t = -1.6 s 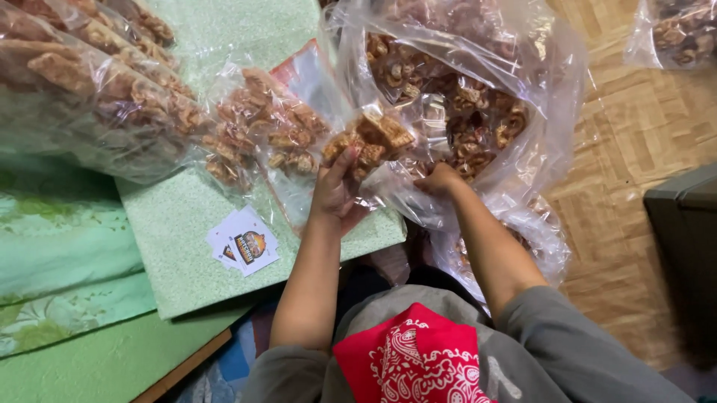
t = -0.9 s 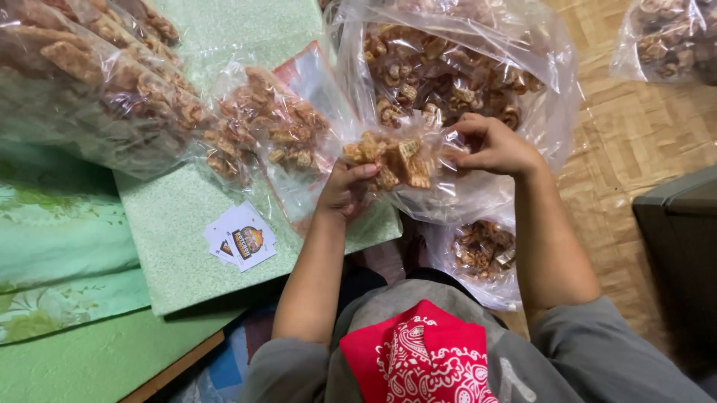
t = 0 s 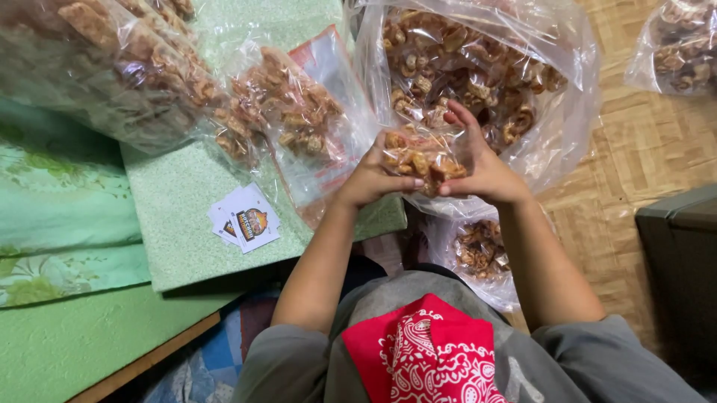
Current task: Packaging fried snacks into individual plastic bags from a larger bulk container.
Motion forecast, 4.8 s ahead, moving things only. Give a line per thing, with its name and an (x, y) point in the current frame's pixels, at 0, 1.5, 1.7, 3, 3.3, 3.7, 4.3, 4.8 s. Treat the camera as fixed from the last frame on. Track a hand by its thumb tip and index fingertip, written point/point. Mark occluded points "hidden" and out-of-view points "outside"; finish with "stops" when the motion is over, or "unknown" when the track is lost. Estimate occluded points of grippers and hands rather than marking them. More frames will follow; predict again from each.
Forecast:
clear plastic bag of snack packets: (286, 118) (286, 118) (289, 131) (277, 134) (276, 138) (262, 133) (280, 129) (279, 129)
small clear packets of fried snacks: (423, 157) (431, 219) (369, 228) (282, 180) (273, 148) (262, 142) (283, 129) (283, 129)
left hand: (421, 189)/(405, 139) (336, 237)/(347, 214) (309, 223)/(317, 191) (325, 238)/(342, 210) (337, 242)/(355, 212) (279, 188)/(286, 169) (291, 167)/(295, 134) (294, 167)/(297, 133)
right hand: (441, 199)/(453, 106) (454, 222)/(422, 182) (390, 234)/(374, 198) (281, 203)/(282, 159) (257, 195)/(252, 157) (274, 193)/(255, 165) (300, 139)/(310, 142) (314, 143)/(331, 126)

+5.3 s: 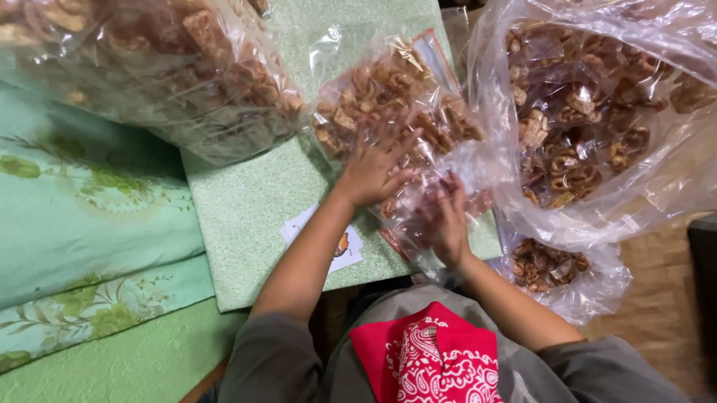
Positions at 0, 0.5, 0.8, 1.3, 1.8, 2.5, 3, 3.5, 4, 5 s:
left hand: (417, 175)/(425, 133) (414, 177)/(421, 140) (419, 176)/(425, 138) (348, 195)/(351, 180) (366, 262)/(342, 244) (352, 263)/(339, 250) (338, 256)/(338, 252) (347, 268)/(336, 257) (345, 267)/(333, 258) (470, 260)/(470, 251)
right hand: (441, 189)/(455, 168) (412, 214)/(429, 179) (414, 176)/(410, 164) (522, 238)/(512, 229) (385, 270)/(373, 256) (398, 267)/(382, 242) (400, 270)/(382, 244) (406, 269)/(382, 243) (405, 269)/(382, 243) (474, 215)/(471, 227)

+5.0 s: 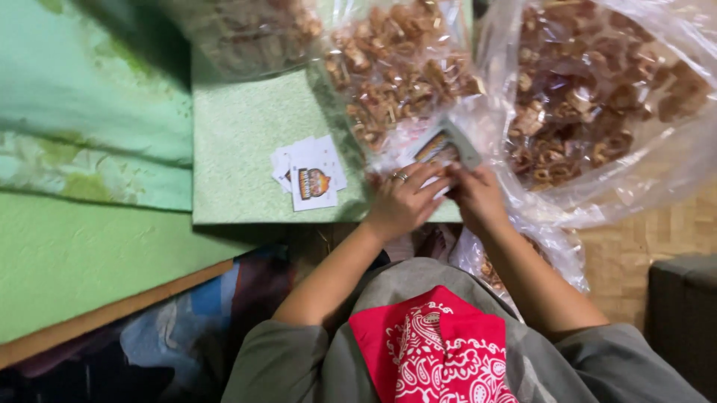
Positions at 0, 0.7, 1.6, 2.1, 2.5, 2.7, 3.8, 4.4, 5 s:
white logo label card: (445, 153) (456, 186) (401, 77) stops
small clear packets of fried snacks: hidden hidden hidden hidden hidden (564, 142) (569, 110) (521, 133) (530, 146)
left hand: (440, 195)/(442, 188) (430, 188)/(455, 168) (431, 216)/(453, 203) (564, 123)/(575, 106) (539, 132)/(515, 123) (557, 124)/(520, 112) (543, 109)/(532, 83) (482, 127)/(483, 115) (481, 134)/(487, 120)
right hand: (453, 161)/(448, 173) (466, 194)/(459, 198) (430, 117)/(426, 94) (510, 186)/(506, 177) (585, 160)/(587, 154) (581, 166)/(583, 156) (588, 141)/(599, 106) (568, 145)/(575, 128) (624, 132)/(589, 90)

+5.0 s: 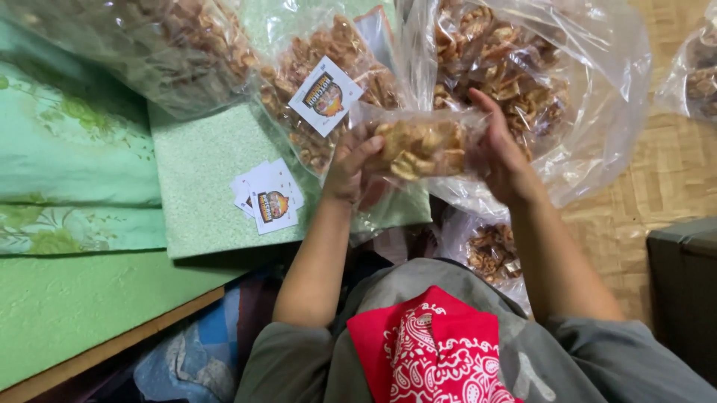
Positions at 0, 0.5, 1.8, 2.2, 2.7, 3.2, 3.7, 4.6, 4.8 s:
clear plastic bag of snack packets: (333, 103) (333, 103) (333, 103) (333, 103) (336, 114) (338, 107) (364, 103) (348, 96) (345, 93)
small clear packets of fried snacks: (423, 147) (394, 140) (532, 160) (495, 237) (422, 209) (388, 166) (411, 148) (382, 130) (383, 134)
left hand: (382, 141)/(388, 127) (379, 172)/(348, 117) (446, 198)/(431, 166) (391, 229)/(387, 232) (353, 204)/(356, 207) (365, 208)/(377, 196) (337, 207)/(356, 199) (330, 192)/(354, 165) (347, 191)/(359, 162)
right hand: (485, 125)/(467, 86) (394, 179)/(401, 88) (561, 200)/(560, 160) (531, 262)/(505, 222) (426, 243)/(428, 204) (374, 201)/(402, 160) (403, 183)/(412, 171) (369, 181)/(388, 130) (371, 197)/(380, 164)

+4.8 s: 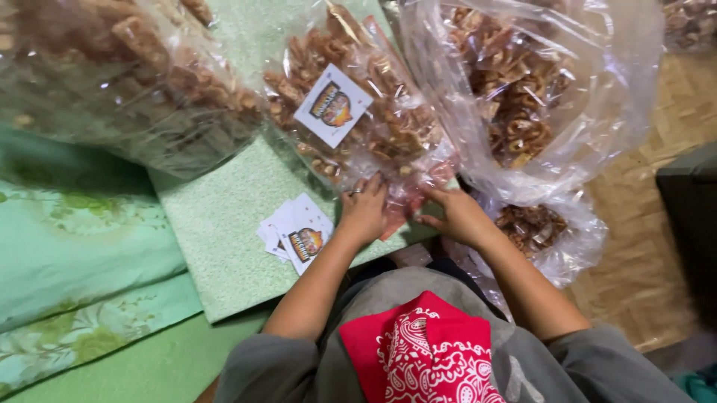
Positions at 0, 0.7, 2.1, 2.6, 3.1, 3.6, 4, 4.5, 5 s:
small clear packets of fried snacks: hidden hidden (440, 170) (492, 156) (512, 159) (487, 176) (518, 181) (440, 205) (430, 199)
left hand: (384, 215)/(388, 183) (423, 178)/(418, 178) (412, 159)/(420, 146) (468, 148)/(477, 132) (491, 149)/(497, 131) (484, 198)/(455, 159) (425, 254)/(425, 243) (371, 227)/(376, 192) (396, 222)/(405, 194)
right hand: (415, 218)/(415, 183) (470, 46)/(494, 42) (481, 128)/(488, 101) (596, 112)/(552, 100) (579, 222)/(573, 105) (488, 211)/(515, 134) (527, 216)/(490, 164) (463, 192)/(450, 198) (423, 228)/(441, 182)

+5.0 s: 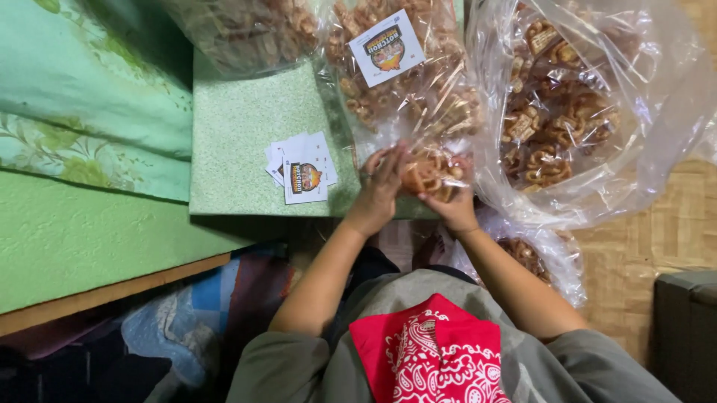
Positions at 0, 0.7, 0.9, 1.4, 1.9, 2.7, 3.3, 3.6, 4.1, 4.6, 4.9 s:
clear plastic bag of snack packets: (406, 81) (400, 84) (400, 86) (400, 87) (401, 84) (399, 91) (392, 81) outside (353, 64) (346, 80) (348, 87)
small clear packets of fried snacks: (446, 112) (446, 112) (446, 112) (446, 112) (446, 112) (451, 125) (429, 117) outside (360, 11) (376, 66) (394, 84)
small clear packets of fried snacks: (431, 171) (392, 138) (390, 142) (391, 138) (387, 140) (389, 149) (364, 129) outside (305, 59) (299, 87) (309, 97)
left hand: (392, 180)/(410, 153) (409, 204)/(427, 194) (403, 206)/(423, 189) (454, 156)/(464, 124) (459, 158)/(465, 130) (454, 220)/(461, 213) (358, 164)/(358, 167) (296, 26)/(266, 33) (238, 63)/(187, 64) (240, 104)/(191, 103) (264, 138)/(221, 116)
right hand: (413, 196)/(447, 160) (374, 169)/(381, 137) (384, 187)/(390, 147) (439, 174)/(456, 147) (451, 166)/(455, 159) (450, 186)/(454, 164) (458, 158)/(457, 136) outside (474, 89)/(525, 50) (475, 125)/(524, 87) (463, 116)/(520, 90)

